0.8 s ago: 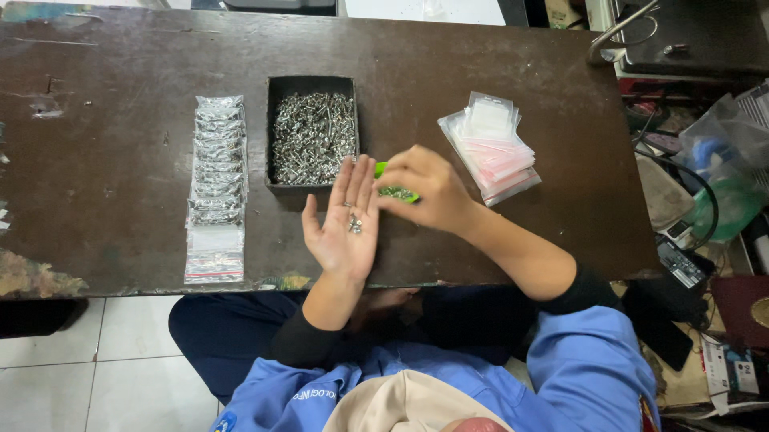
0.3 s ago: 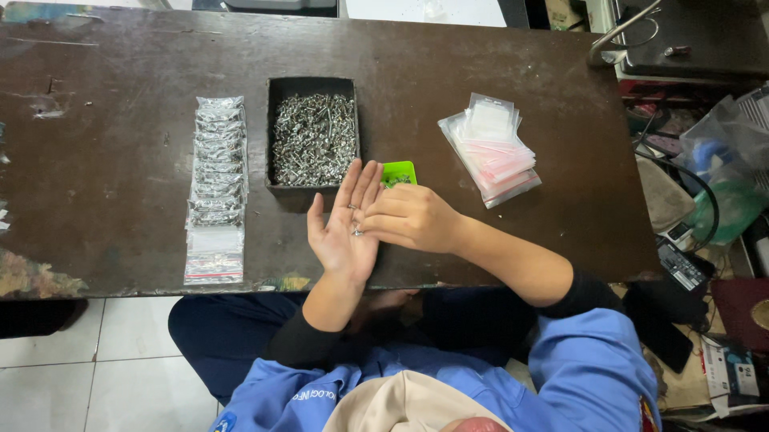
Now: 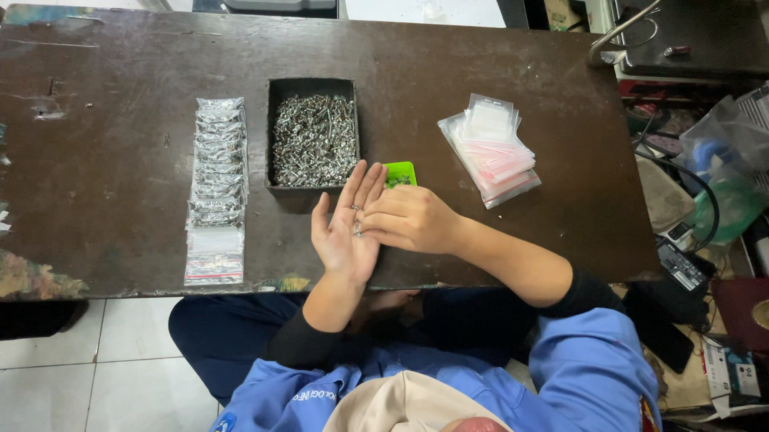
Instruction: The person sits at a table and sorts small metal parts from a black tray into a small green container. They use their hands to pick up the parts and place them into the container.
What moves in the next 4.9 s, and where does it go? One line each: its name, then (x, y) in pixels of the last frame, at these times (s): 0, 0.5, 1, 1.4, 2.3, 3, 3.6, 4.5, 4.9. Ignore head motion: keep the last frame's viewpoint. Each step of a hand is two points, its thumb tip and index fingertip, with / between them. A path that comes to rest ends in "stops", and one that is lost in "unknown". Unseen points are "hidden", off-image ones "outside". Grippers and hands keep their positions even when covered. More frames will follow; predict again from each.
left hand: (322, 198)/(362, 165) (314, 199)/(352, 164) (310, 200)/(348, 165) (319, 200)/(356, 168) (321, 201)/(351, 175) (311, 203)/(333, 186) (312, 204)/(335, 175) (338, 195)/(373, 167) (318, 199)/(347, 168)
right hand: (366, 232)/(361, 226) (387, 184)/(389, 174) (383, 183)/(378, 169) (364, 242)/(356, 234) (383, 203)/(379, 201) (403, 205)/(392, 155) (386, 203)/(384, 140) (367, 215)/(366, 206) (380, 186)/(376, 157)

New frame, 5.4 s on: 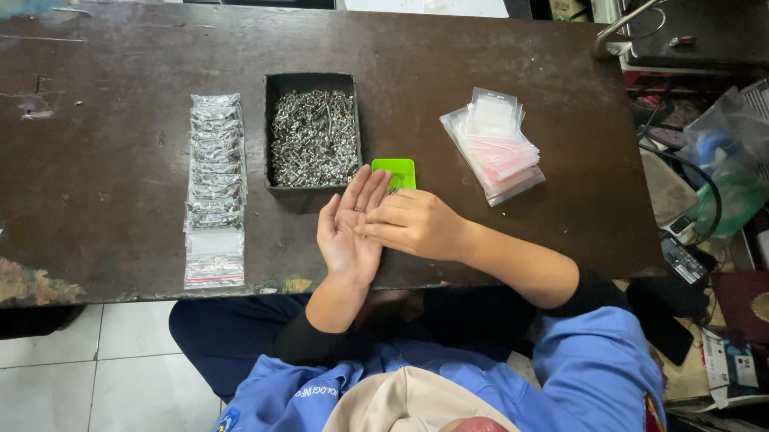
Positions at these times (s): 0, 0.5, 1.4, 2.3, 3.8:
left hand: (335, 198)/(366, 168) (336, 200)/(367, 169) (317, 203)/(346, 170) (329, 201)/(361, 175) (320, 198)/(345, 152)
right hand: (372, 237)/(365, 230) (370, 240)/(364, 227) (382, 189)/(374, 173) (379, 218)/(374, 210) (355, 214)/(352, 201)

